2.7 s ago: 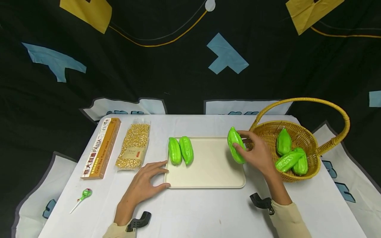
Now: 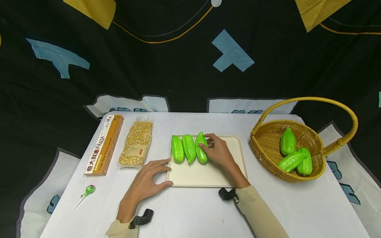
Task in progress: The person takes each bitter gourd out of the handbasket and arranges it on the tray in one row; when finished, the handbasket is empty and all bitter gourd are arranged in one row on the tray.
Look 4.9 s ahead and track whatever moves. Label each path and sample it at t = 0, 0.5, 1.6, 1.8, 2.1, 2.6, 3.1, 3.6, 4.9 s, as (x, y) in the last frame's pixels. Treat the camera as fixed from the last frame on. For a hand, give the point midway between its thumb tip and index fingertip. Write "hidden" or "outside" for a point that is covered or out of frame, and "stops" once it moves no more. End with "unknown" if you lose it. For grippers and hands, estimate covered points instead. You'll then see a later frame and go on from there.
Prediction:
right hand: (197, 140) (198, 140) (210, 140) (216, 139) (226, 138) (241, 138) (256, 141) (272, 145) (286, 155)

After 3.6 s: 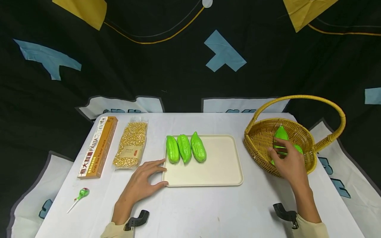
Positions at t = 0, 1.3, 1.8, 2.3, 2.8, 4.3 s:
green bitter gourd: (282, 156) (283, 157) (277, 154) (275, 153) (274, 150) (265, 145)
right hand: (266, 143) (279, 153) (272, 151) (268, 150) (267, 145) (259, 140)

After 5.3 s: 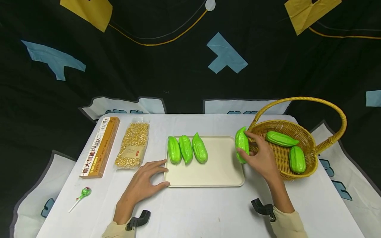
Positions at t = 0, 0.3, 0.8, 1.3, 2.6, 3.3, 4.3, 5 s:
green bitter gourd: (242, 145) (234, 145) (224, 148) (215, 148) (210, 149) stops
right hand: (237, 141) (228, 142) (217, 144) (208, 143) (204, 144) (211, 141) (233, 137) (247, 138)

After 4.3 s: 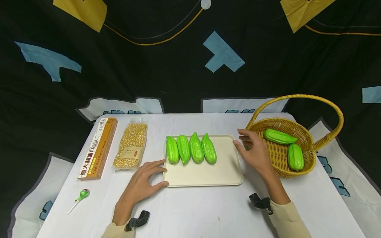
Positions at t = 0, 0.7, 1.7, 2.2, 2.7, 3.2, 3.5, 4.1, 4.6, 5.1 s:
green bitter gourd: (295, 157) (295, 157) (295, 157) (295, 157) (293, 151) (290, 153) (288, 152) (284, 151) (282, 149) (281, 146)
right hand: (231, 136) (245, 137) (268, 143) (277, 145) (281, 145) (281, 148) (280, 149) (276, 150) (276, 148) (275, 145)

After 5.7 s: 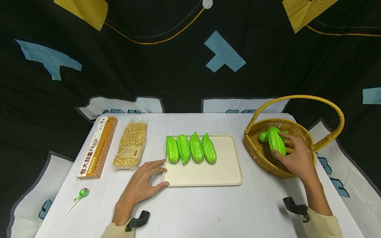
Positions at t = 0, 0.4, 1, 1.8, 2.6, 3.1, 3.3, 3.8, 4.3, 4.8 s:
green bitter gourd: (276, 142) (270, 142) (257, 145) (240, 148) (225, 147) (222, 148) stops
right hand: (270, 142) (264, 143) (251, 146) (236, 149) (221, 147) (218, 148) (217, 149) (217, 150) (220, 149) (228, 145)

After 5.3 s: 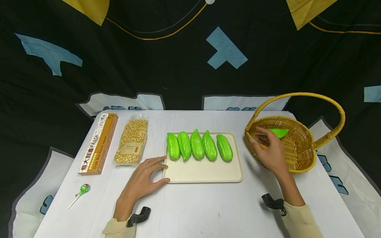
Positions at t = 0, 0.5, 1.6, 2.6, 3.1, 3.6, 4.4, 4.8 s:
green bitter gourd: (276, 134) (276, 134) (273, 134) (271, 136) (272, 136) (272, 137) (269, 139) (265, 143)
right hand: (248, 134) (265, 129) (273, 128) (266, 131) (267, 133) (267, 133) (265, 137) (261, 141)

